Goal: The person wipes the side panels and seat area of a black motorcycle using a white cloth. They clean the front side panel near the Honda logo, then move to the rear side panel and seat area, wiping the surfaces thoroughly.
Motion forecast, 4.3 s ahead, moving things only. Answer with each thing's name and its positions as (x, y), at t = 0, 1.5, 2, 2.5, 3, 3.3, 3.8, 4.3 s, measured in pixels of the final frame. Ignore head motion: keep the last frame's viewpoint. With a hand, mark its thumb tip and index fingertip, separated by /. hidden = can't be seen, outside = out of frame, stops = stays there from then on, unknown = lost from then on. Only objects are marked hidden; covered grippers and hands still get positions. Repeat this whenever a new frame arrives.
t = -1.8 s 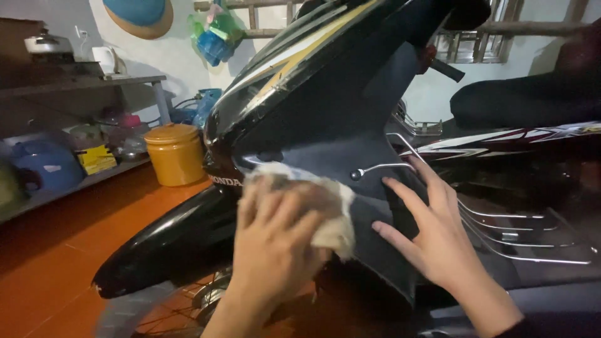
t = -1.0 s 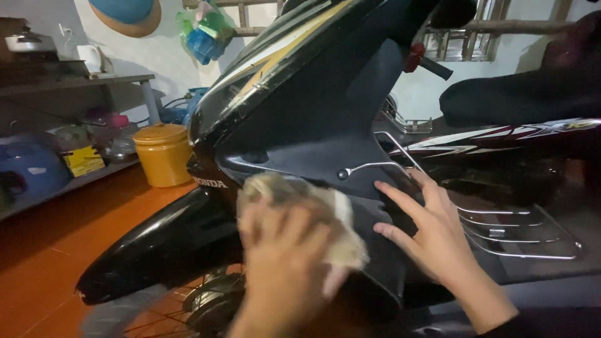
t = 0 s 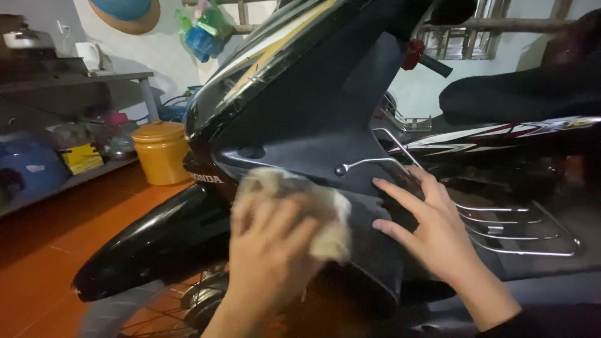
white cleaning cloth: (299, 211) (289, 252) (233, 194) (184, 162) (175, 151) (192, 159) (186, 152) (260, 213)
left hand: (331, 259)/(335, 237) (311, 254)/(277, 231) (279, 222)/(218, 189) (209, 173)/(181, 152) (185, 142)/(189, 136) (194, 151)/(185, 134) (195, 150)/(176, 133) (278, 222)/(239, 192)

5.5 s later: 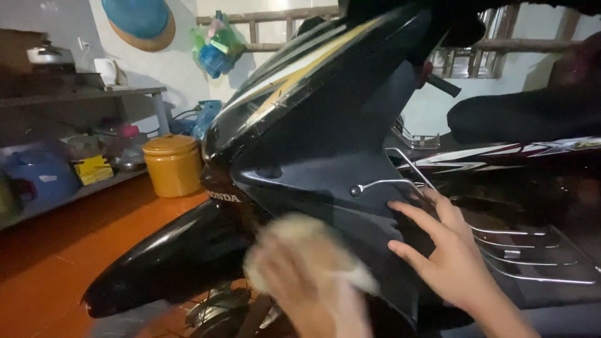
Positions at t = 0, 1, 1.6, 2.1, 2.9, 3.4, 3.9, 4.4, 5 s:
white cleaning cloth: (305, 253) (313, 242) (293, 251) (300, 244) (452, 308) (523, 321) outside outside outside
left hand: (330, 262)/(293, 245) (327, 296)/(349, 252) (255, 236)/(228, 186) (253, 236)/(227, 188) (253, 232)/(234, 191) (526, 288)/(457, 261) outside outside/(578, 279) (575, 291)/(554, 264)
right hand: (393, 242)/(392, 204) (286, 335)/(310, 220) (312, 288)/(300, 219) (317, 282)/(295, 212) (451, 317)/(435, 288) (546, 275)/(471, 267) outside outside outside

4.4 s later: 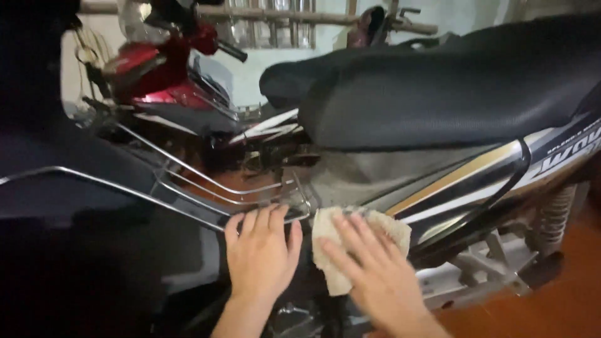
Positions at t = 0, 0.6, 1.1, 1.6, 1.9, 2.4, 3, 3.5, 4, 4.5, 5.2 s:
white cleaning cloth: (357, 244) (402, 206) (435, 199) (443, 192) (502, 152) (476, 171) (434, 195) (451, 205) (513, 148) (478, 164) (400, 212)
left hand: (297, 226)/(286, 212) (299, 220)/(289, 203) (303, 207)/(291, 198) (305, 210)/(292, 199) (303, 213)/(292, 200) (301, 213)/(290, 200) (300, 213)/(290, 200) (301, 215)/(290, 201) (300, 216)/(290, 201) (300, 214)/(289, 201) (303, 209)/(289, 198)
right hand: (368, 277)/(326, 243) (401, 218)/(382, 187) (450, 199)/(436, 182) (421, 208)/(410, 179) (479, 164)/(518, 129) (458, 187)/(487, 171) (426, 215)/(418, 174) (438, 221)/(445, 182) (488, 156)/(532, 137) (460, 182)/(475, 144) (399, 220)/(387, 188)

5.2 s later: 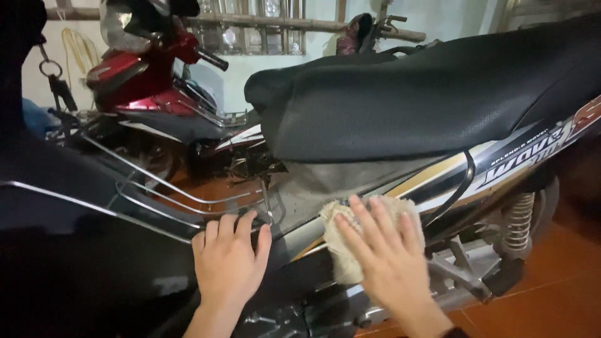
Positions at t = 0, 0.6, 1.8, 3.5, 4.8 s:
white cleaning cloth: (366, 235) (430, 199) (403, 227) (345, 244) (426, 204)
left hand: (263, 227)/(251, 214) (262, 236)/(252, 215) (261, 234)/(252, 218) (257, 234)/(248, 216) (233, 230)/(233, 222)
right hand: (366, 243)/(352, 208) (426, 216)/(429, 177) (404, 244)/(386, 207) (364, 270)/(323, 236) (408, 237)/(415, 199)

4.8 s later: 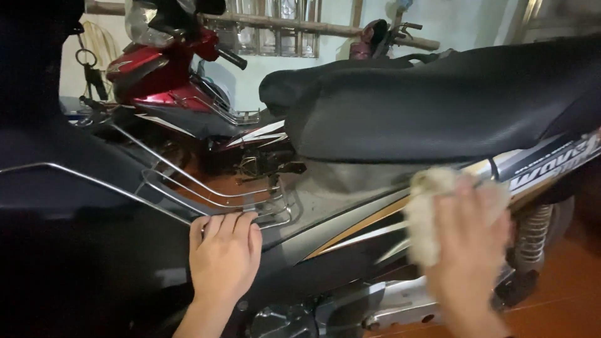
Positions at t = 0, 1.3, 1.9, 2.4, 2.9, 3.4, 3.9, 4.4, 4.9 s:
white cleaning cloth: (449, 208) (471, 222) (525, 181) (453, 212) (436, 227) (481, 200) (479, 196) (518, 181) (492, 189)
right hand: (428, 241)/(438, 202) (448, 234)/(487, 198) (539, 169)/(559, 176) (444, 202)/(460, 202) (445, 235)/(426, 210) (449, 237)/(471, 184) (442, 214)/(477, 185) (491, 203)/(516, 189) (456, 227)/(484, 185)

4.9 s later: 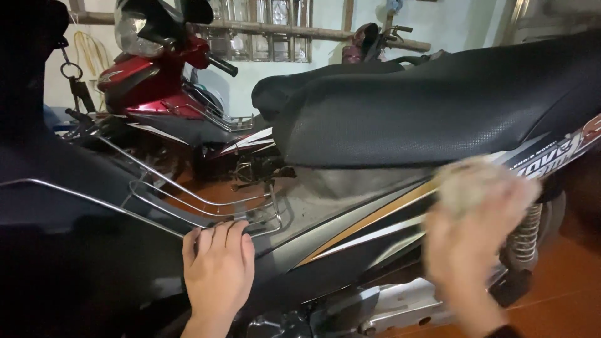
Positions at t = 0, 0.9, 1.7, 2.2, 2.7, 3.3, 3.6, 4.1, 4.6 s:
white cleaning cloth: (479, 190) (376, 238) (296, 265) (294, 272) (323, 263) (330, 265) (368, 231) (380, 230) (436, 234)
right hand: (445, 228)/(471, 186) (373, 251)/(362, 216) (292, 300)/(278, 260) (293, 298)/(276, 265) (331, 284)/(314, 254) (334, 296)/(318, 260) (349, 267)/(349, 228) (387, 247)/(364, 226) (417, 257)/(426, 219)

